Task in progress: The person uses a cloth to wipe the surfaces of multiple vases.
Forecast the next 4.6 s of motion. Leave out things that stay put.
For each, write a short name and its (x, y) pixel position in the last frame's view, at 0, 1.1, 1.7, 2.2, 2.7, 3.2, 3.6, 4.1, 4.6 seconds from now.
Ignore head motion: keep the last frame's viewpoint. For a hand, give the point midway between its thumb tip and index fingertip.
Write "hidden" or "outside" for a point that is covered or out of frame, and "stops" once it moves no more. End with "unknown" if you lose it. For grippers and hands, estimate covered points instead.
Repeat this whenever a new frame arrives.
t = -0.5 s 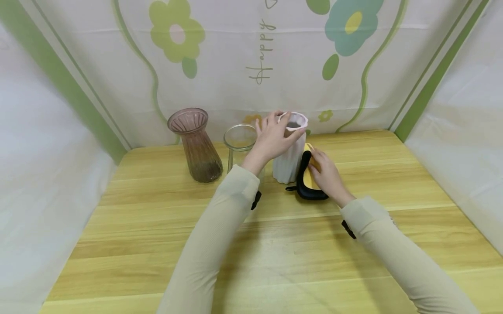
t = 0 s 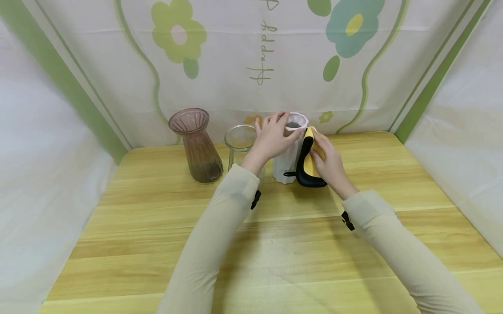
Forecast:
yellow and black cloth: (307, 161) (308, 174) (306, 158) (308, 173) (306, 167) (304, 159) (305, 168) (306, 175) (317, 167)
left hand: (297, 119) (297, 119) (296, 118) (296, 118) (295, 118) (294, 118) (294, 117) (294, 118) (273, 101)
right hand: (313, 139) (311, 154) (313, 136) (311, 152) (311, 146) (312, 137) (310, 149) (310, 156) (323, 146)

